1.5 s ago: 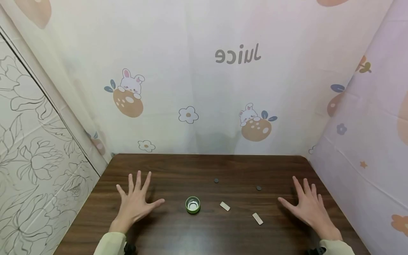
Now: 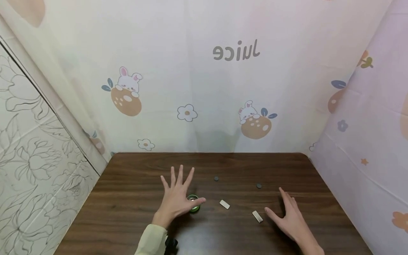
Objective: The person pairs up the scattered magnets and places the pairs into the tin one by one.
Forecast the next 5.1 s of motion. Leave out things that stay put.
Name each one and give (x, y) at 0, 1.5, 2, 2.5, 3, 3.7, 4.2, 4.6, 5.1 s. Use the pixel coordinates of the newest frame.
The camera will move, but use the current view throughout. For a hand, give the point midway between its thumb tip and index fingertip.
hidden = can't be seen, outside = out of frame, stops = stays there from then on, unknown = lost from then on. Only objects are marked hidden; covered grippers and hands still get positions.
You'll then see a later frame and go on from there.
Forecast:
left hand: (204, 185) (236, 200) (232, 198) (230, 195) (230, 196) (229, 196) (227, 195) (229, 196) (230, 203)
right hand: (281, 199) (262, 220) (261, 222) (261, 222) (262, 222) (258, 218) (261, 215) stops

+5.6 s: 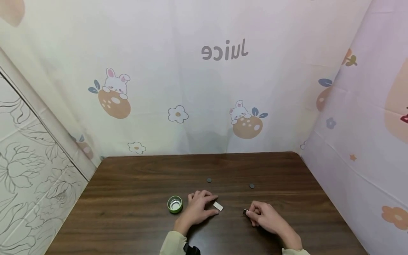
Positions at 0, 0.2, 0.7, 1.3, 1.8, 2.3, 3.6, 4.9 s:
silver rectangular magnet: (246, 212) (246, 212) (246, 212) (245, 213) (244, 213) (240, 209) (227, 207) (222, 207)
right hand: (255, 216) (254, 216) (254, 216) (254, 217) (252, 216) (248, 212) (235, 210) (229, 209)

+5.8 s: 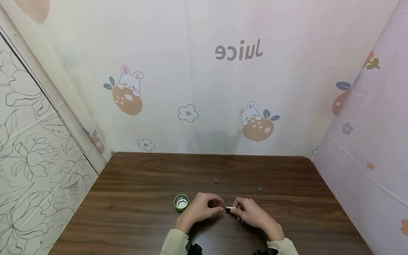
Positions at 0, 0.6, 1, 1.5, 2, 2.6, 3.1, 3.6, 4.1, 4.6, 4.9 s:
small green round tin: (181, 203) (181, 203) (181, 203) (181, 203) (181, 203) (183, 203) (190, 205) (195, 206) stops
silver rectangular magnet: (230, 210) (230, 210) (230, 209) (230, 209) (230, 209) (230, 209) (230, 209) (229, 210) (229, 209) (218, 209) (213, 208)
silver rectangular magnet: (229, 209) (229, 208) (230, 208) (230, 208) (230, 208) (230, 208) (230, 208) (229, 208) (229, 208) (218, 207) (213, 206)
left hand: (230, 208) (220, 198) (202, 192) (189, 193) (190, 201) (195, 206) (201, 208) (206, 209) stops
right hand: (238, 213) (238, 212) (238, 212) (238, 212) (239, 212) (238, 212) (238, 212) (238, 212) (237, 212) (227, 211) (221, 210)

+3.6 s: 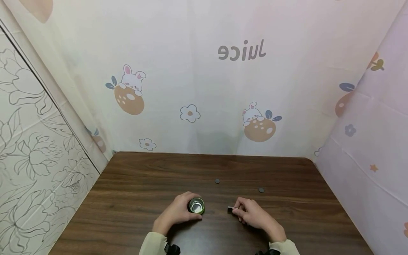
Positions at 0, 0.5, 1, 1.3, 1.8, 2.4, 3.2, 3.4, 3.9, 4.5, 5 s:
silver rectangular magnet: (231, 210) (230, 210) (220, 209) (214, 208) (210, 207) (207, 204) (201, 207) stops
silver rectangular magnet: (231, 209) (230, 208) (220, 208) (214, 207) (210, 206) (207, 203) (201, 207) stops
right hand: (240, 212) (239, 213) (228, 212) (222, 211) (218, 210) (216, 207) (207, 211) (206, 211) (205, 205) (210, 203) (215, 201)

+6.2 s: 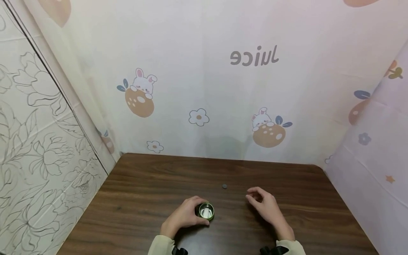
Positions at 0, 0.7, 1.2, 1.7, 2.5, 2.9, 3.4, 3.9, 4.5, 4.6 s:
left hand: (215, 216) (216, 215) (216, 216) (216, 214) (225, 182) (233, 173) (235, 180) (235, 186) stops
right hand: (253, 195) (280, 189) (279, 195) (276, 197) stops

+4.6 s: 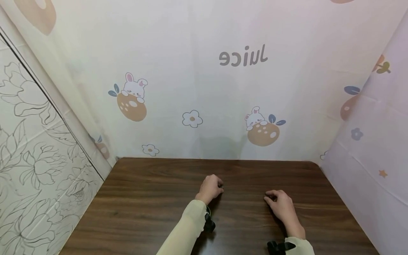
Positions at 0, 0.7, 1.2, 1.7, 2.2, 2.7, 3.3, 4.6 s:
dark round magnet: (221, 187) (222, 188) (221, 187) (222, 189) (228, 191) (233, 194) (236, 197) (238, 199)
dark round magnet: (267, 195) (266, 196) (265, 196) (263, 194) (256, 196) (249, 198) (244, 199) (241, 199)
left hand: (230, 188) (229, 190) (228, 190) (229, 191) (234, 193) (239, 196) (241, 198) (243, 200)
right hand: (273, 198) (273, 199) (273, 198) (270, 198) (264, 200) (257, 200) (252, 201) (249, 202)

